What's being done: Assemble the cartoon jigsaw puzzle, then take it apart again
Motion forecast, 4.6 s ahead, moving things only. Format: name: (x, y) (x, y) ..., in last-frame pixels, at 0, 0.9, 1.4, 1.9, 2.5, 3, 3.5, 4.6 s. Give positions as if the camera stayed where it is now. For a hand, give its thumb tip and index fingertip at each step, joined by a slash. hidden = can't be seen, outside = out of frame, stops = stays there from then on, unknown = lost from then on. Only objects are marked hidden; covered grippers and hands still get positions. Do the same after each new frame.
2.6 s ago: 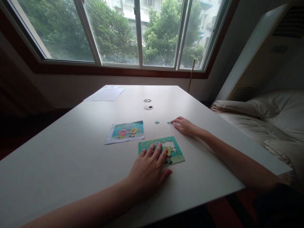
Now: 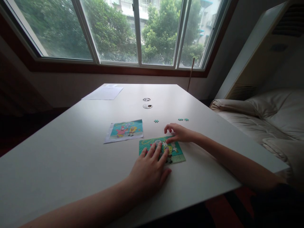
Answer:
small teal jigsaw piece: (187, 120) (187, 120) (187, 122) (174, 129) (165, 141) (165, 141) (167, 140) (162, 142)
right hand: (166, 143)/(165, 134) (184, 117)/(183, 118) (188, 124)/(188, 123) (176, 130)/(175, 128) (167, 141)/(164, 141) (166, 142)/(164, 141) (169, 140)/(167, 139) (164, 146)/(163, 145)

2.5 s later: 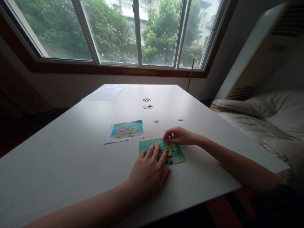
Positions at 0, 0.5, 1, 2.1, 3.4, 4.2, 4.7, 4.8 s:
right hand: (167, 142)/(164, 142) (167, 142)/(164, 142) (170, 140)/(167, 139) (164, 147)/(163, 145) (165, 139)/(165, 136) (165, 142)/(164, 140) (170, 144)/(171, 143) (171, 145)/(171, 144)

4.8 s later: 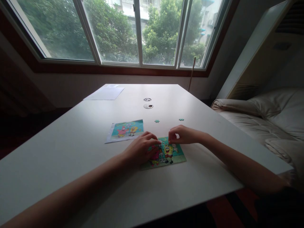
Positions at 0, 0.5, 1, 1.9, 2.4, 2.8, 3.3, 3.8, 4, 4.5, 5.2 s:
small teal jigsaw piece: (157, 121) (157, 121) (157, 121) (157, 121) (157, 121) (157, 121) (157, 121) (157, 121) (157, 121) (156, 121) (173, 131)
small teal jigsaw piece: (181, 120) (181, 120) (181, 120) (181, 122) (179, 126) (171, 139) (171, 144) hidden hidden hidden hidden
left hand: (157, 148)/(163, 146) (161, 150)/(165, 145) (162, 151)/(165, 145) (158, 149)/(162, 144) (166, 162)/(169, 148) (167, 167)/(173, 153) stops
right hand: (171, 144)/(171, 143) (170, 144)/(170, 143) (167, 143)/(168, 141) (183, 124)/(182, 123) (182, 127)/(181, 126) (174, 139)/(170, 139) (172, 145)/(169, 145) (171, 143)/(169, 138) (167, 130)/(166, 127) (158, 123)/(158, 121) (175, 132)/(175, 132)

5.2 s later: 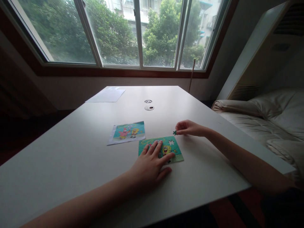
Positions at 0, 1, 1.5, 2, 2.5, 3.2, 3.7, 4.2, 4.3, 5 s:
small teal jigsaw piece: (175, 132) (172, 141) hidden hidden hidden hidden hidden hidden hidden hidden
left hand: (170, 169)/(174, 154) (170, 169)/(174, 155) (170, 169)/(174, 154) (170, 169)/(174, 155) (168, 162)/(170, 149) (170, 152)/(172, 142) (170, 153)/(172, 145) (169, 153)/(173, 145) (168, 153)/(173, 145) (140, 159)/(150, 150)
right hand: (177, 134)/(177, 134) (172, 142)/(172, 140) (173, 137)/(173, 137) (174, 138)/(173, 138) (175, 144)/(173, 140) (173, 139)/(172, 138) (174, 140)/(172, 139) (173, 144)/(173, 140) stops

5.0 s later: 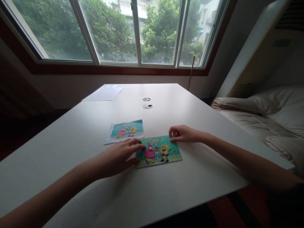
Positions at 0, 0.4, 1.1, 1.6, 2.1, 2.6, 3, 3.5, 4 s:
cartoon jigsaw puzzle board: (158, 151) (158, 152) (159, 153) (161, 152) (162, 151) (163, 151) (176, 147) (206, 130) (209, 127)
left hand: (138, 159)/(147, 149) (136, 160)/(143, 149) (140, 167)/(141, 140) (137, 170)/(140, 141) (141, 169)/(141, 141) (142, 160)/(141, 140) (130, 153)/(131, 139) (119, 151)/(119, 136) (117, 153)/(119, 141)
right hand: (171, 142)/(170, 138) (178, 154)/(172, 141) (182, 168)/(172, 135) (183, 165)/(174, 135) (183, 163)/(175, 134) (156, 154)/(158, 137) (169, 153)/(168, 138) (206, 133)/(202, 124) (201, 129)/(198, 120)

